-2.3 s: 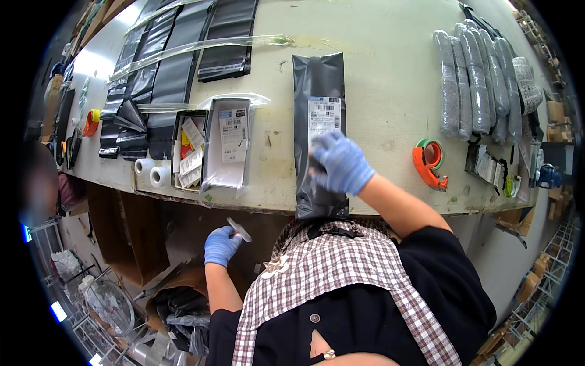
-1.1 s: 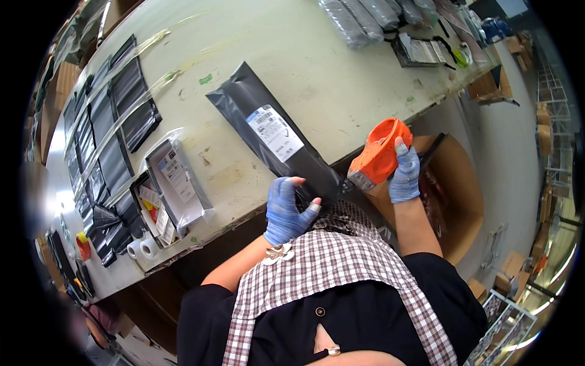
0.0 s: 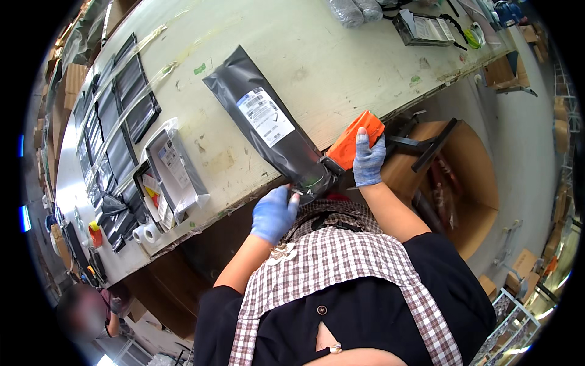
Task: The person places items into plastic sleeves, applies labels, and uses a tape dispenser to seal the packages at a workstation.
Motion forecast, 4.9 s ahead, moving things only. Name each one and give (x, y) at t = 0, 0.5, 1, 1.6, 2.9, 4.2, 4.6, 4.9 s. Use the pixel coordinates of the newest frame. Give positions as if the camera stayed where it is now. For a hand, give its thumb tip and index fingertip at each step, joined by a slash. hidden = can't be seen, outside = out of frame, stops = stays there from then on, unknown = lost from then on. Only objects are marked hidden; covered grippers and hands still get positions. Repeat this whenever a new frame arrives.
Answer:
black labeled mailer package: (269, 123) (275, 114) (273, 107) (262, 135) (239, 117) hidden hidden hidden
orange tape dispenser with green tape: (353, 142) (349, 145) (353, 150) (328, 94) (345, 43) stops
long gray plastic-wrapped item: (344, 11) (344, 11) (344, 11) (344, 11) (344, 11) (236, 44) (253, 63) (299, 70)
black plastic mailer sleeve: (134, 91) (134, 91) (134, 91) (134, 91) (134, 91) (133, 89) (57, 127) (178, 25)
left hand: (294, 194)/(287, 184) (269, 176)/(292, 148) (326, 113)/(318, 91) (327, 123)/(327, 118) (306, 173)/(316, 162) (141, 122)/(140, 120) (34, 149)/(31, 144) (214, 76)/(204, 70)
right hand: (358, 129)/(365, 123) (351, 135)/(357, 130) (346, 180)/(349, 161) (306, 120)/(320, 91) (326, 201)/(313, 174) (254, 60)/(256, 54) (287, 97)/(279, 74) (342, 141)/(331, 93)

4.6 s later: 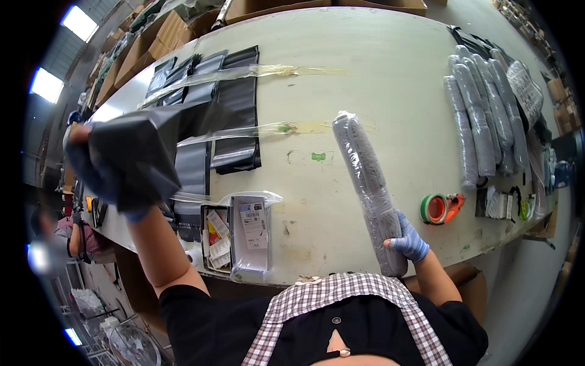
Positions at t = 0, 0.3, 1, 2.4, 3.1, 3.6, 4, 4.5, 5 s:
long gray plastic-wrapped item: (372, 192) (402, 221) (390, 257) (343, 219) (345, 222) (347, 222) (345, 223) (348, 223) (365, 223)
black plastic mailer sleeve: (155, 142) (336, 117) (388, 155) (355, 140) (357, 141) (357, 140) (355, 139) (359, 141) (366, 147)
small open box of cards: (495, 204) (495, 204) (495, 204) (495, 204) (495, 204) (495, 204) (492, 201) (485, 219) (484, 222)
small white card: hidden hidden hidden hidden hidden hidden hidden (470, 215) (388, 221)
left hand: (108, 143)/(104, 126) (339, 188)/(335, 180) (366, 197)/(364, 193) (349, 211)/(333, 202) (350, 210)/(334, 203) (352, 210)/(336, 202) (351, 210)/(333, 202) (354, 211)/(336, 202) (346, 198)/(352, 186)
right hand: (386, 244)/(384, 210) (401, 287)/(412, 249) (394, 308)/(403, 281) (481, 200)/(488, 203) (484, 194)/(491, 197) (483, 198)/(490, 198) (485, 197)/(489, 199) (474, 214)/(477, 218) (411, 234)/(416, 236)

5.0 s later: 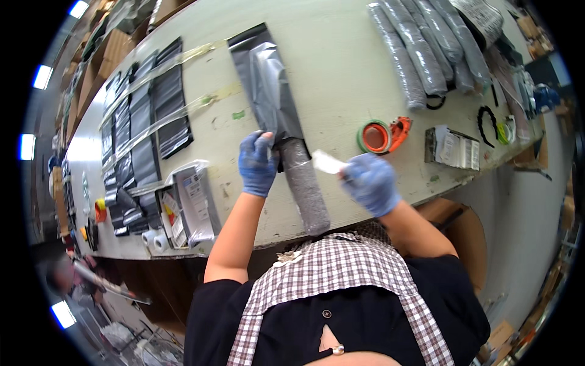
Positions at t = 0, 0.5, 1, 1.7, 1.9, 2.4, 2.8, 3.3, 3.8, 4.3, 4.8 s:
black plastic mailer sleeve: (269, 90) (264, 89) (270, 92) (270, 104) (262, 109) (258, 128) (254, 132) (261, 139) (255, 135) (292, 178) (273, 167)
small white card: (329, 163) (294, 143) (305, 147) hidden hidden hidden hidden hidden hidden hidden hidden
left hand: (272, 148)/(268, 133) (276, 144)/(273, 141) (287, 162)/(286, 159) (288, 172)/(290, 169) (283, 181)/(284, 179) (274, 201)/(278, 195) (273, 206)/(280, 200) (264, 218)/(269, 204) (274, 198)/(272, 197) (299, 243)/(302, 249) (261, 235)/(258, 231)
right hand: (344, 170)/(350, 171) (294, 149)/(297, 141) (322, 225)/(326, 219) (311, 219)/(307, 205) (291, 173)/(290, 165) (272, 206)/(274, 201) (295, 213)/(294, 208) (399, 230)/(402, 225) (307, 191)/(307, 186) (329, 240)/(335, 240) (330, 214)/(337, 196)

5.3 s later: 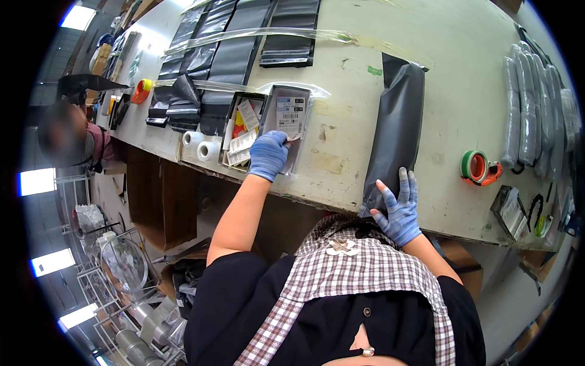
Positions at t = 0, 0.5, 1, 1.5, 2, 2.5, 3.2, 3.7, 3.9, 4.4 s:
orange tape dispenser with green tape: (480, 169) (480, 169) (480, 169) (480, 169) (480, 169) (480, 169) (480, 169) (480, 169) (477, 170) (432, 254)
black plastic mailer sleeve: (397, 137) (397, 137) (397, 137) (397, 137) (397, 137) (397, 137) (397, 137) (396, 138) (400, 143) (417, 185)
white shipping label: (290, 117) (361, 168) (401, 158) (389, 166) (395, 173) (388, 186) (408, 128) (403, 131) (407, 138) (423, 183)
translucent label backing paper: hidden hidden hidden hidden hidden (379, 191) (265, 234) hidden hidden hidden
left hand: (290, 145)/(286, 139) (345, 195)/(352, 186) (365, 198)/(366, 191) (368, 197)/(367, 195) (375, 200)/(374, 195) (352, 202)/(349, 202) (322, 202)/(323, 187) (389, 189)/(387, 143) (393, 204)/(400, 159) (394, 252)/(409, 229)
right hand: (373, 210)/(379, 183) (366, 181)/(361, 165) (398, 165)/(401, 148) (390, 167)/(405, 143) (383, 205)/(385, 177) (415, 174)/(400, 172) (387, 142)/(404, 111) (450, 189)/(455, 173) (469, 182)/(470, 171) (459, 257)/(452, 240)

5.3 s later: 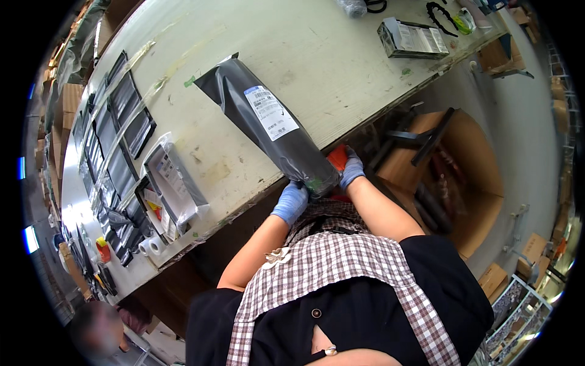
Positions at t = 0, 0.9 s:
orange tape dispenser with green tape: (339, 160) (384, 91)
left hand: (305, 187)/(304, 183) (337, 141)/(343, 123)
right hand: (348, 143)/(340, 145) (353, 113)/(364, 87)

